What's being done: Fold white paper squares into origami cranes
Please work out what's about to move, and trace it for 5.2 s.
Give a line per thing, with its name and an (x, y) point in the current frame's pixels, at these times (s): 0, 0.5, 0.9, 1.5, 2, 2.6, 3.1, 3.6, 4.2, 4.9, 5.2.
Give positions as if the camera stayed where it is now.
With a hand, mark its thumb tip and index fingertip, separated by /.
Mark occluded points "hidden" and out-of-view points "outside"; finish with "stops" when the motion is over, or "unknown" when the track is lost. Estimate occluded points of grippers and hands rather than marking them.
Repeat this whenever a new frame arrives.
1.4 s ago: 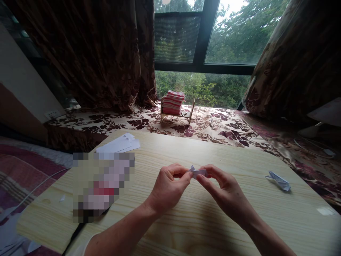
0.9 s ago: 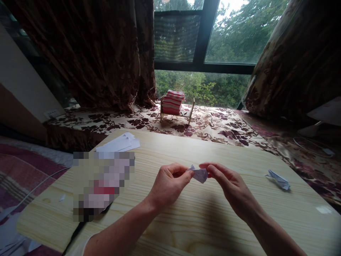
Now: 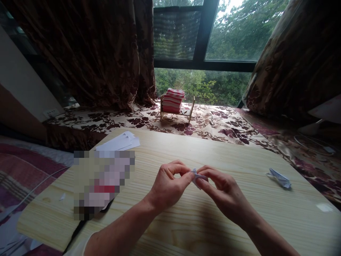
folded white paper crane: (199, 177) (196, 179) (196, 182) (197, 173) (199, 172) (204, 172) (203, 167) (201, 166) (198, 168) (203, 176) (203, 180)
left hand: (195, 173)/(200, 178) (197, 172)/(198, 178) (198, 174)/(194, 182) (116, 176)/(124, 168) (115, 173)/(121, 167) (205, 163)/(204, 170) (199, 161)/(196, 164) (204, 169)/(203, 174) (203, 171)/(203, 179) (203, 171)/(203, 175) (203, 173)/(205, 181)
right hand: (196, 179)/(197, 188) (196, 177)/(195, 186) (195, 180)/(198, 193) (199, 175)/(200, 185) (201, 175)/(201, 183) (205, 170)/(204, 181) (205, 167)/(201, 175) (208, 164)/(201, 167) (203, 169)/(201, 177) (206, 170)/(204, 172) (204, 172)/(203, 176)

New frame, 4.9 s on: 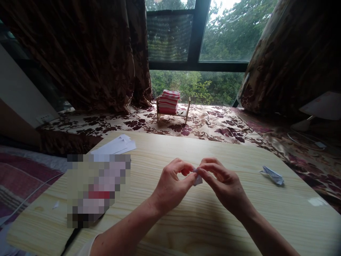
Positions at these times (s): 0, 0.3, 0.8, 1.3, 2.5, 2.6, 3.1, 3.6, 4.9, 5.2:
folded white paper crane: (197, 177) (197, 181) (201, 174) (200, 178) (192, 161) (189, 158) (192, 161) (191, 170) (185, 167) (184, 164)
left hand: (197, 173)/(197, 176) (197, 175)/(199, 183) (203, 179)/(205, 183) (207, 180)/(206, 187) (195, 168)/(194, 173) (192, 166)/(191, 172) (195, 166)/(194, 173) (188, 161)/(185, 169) (184, 160)/(180, 166) (182, 158)/(180, 163)
right hand: (199, 171)/(198, 173) (198, 173)/(197, 177) (204, 165)/(202, 172) (199, 168)/(201, 178) (196, 169)/(195, 178) (199, 167)/(196, 177) (199, 168)/(197, 175) (199, 170)/(198, 175) (201, 176)/(199, 172) (195, 175)/(193, 178)

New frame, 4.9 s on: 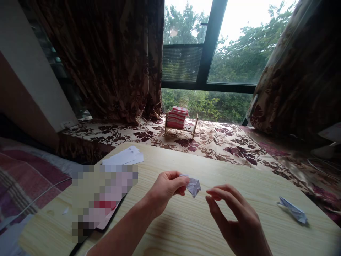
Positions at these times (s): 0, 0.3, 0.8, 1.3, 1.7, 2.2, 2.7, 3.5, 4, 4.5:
folded white paper crane: (193, 186) (191, 183) (198, 189) (196, 183) (201, 187) (199, 191) (199, 196) (190, 198) (171, 204) (181, 198)
left hand: (191, 179)/(188, 185) (191, 177)/(188, 182) (200, 187)/(200, 194) (197, 182)/(196, 190) (202, 186)/(202, 191) (200, 189)/(202, 198) (203, 196)/(205, 200) (191, 189)/(191, 192) (169, 195)/(172, 199) (170, 196)/(171, 204)
right hand: (209, 199)/(207, 194) (203, 197)/(201, 199) (204, 194)/(202, 199) (214, 186)/(209, 193) (211, 192)/(210, 198) (209, 192)/(208, 195) (208, 197)/(204, 195) (191, 198)/(191, 197) unknown

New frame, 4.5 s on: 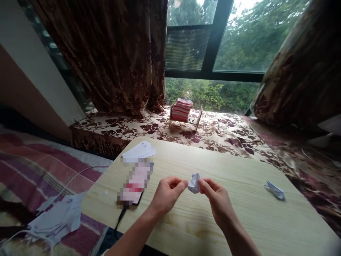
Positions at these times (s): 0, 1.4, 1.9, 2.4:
folded white paper crane: (194, 183) (283, 175) (278, 178) (273, 180)
right hand: (198, 179)/(196, 186) (292, 171)/(288, 169) unknown

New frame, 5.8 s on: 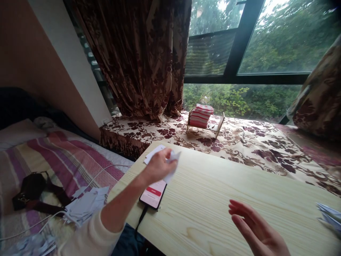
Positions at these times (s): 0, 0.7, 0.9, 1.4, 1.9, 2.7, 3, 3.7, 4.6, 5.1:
white lined paper sheet: (172, 165) (238, 235) (240, 230) (256, 233) (235, 236) (237, 232) (243, 247) (239, 218) stops
left hand: (176, 162)/(174, 162) (235, 223)/(234, 230) (239, 226)/(239, 237) (230, 217)/(229, 219) (234, 214)/(238, 217) (239, 220)/(243, 216) (237, 230)/(241, 223) (237, 212)/(239, 215) (237, 218)/(247, 218) (239, 217)/(247, 221)
right hand: (234, 216)/(231, 203) (248, 230)/(239, 227) (245, 229)/(235, 226) (252, 228)/(248, 220) (247, 248)/(233, 238) (240, 230)/(232, 223) (245, 230)/(238, 225) (248, 231)/(245, 231) (240, 222)/(237, 222) (238, 221)/(237, 226)

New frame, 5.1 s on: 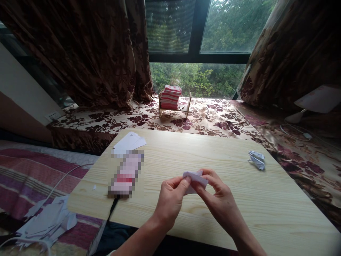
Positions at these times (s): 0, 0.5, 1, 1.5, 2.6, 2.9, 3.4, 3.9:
white lined paper sheet: (194, 181) (195, 185) (195, 185) (192, 181) (194, 183) (191, 180) (189, 176) (194, 177)
left hand: (193, 178)/(200, 179) (192, 178)/(198, 179) (192, 176)/(198, 177) (191, 176)/(196, 174) (197, 174)/(200, 174) (193, 171)/(199, 177) (189, 167)/(193, 174) (194, 175)/(198, 176)
right hand: (194, 181)/(194, 185) (201, 176)/(199, 173) (202, 179)/(201, 179) (202, 175)/(205, 174) (202, 177)/(203, 181) (200, 181)/(197, 180) (203, 177)/(200, 177) (201, 168)/(200, 171)

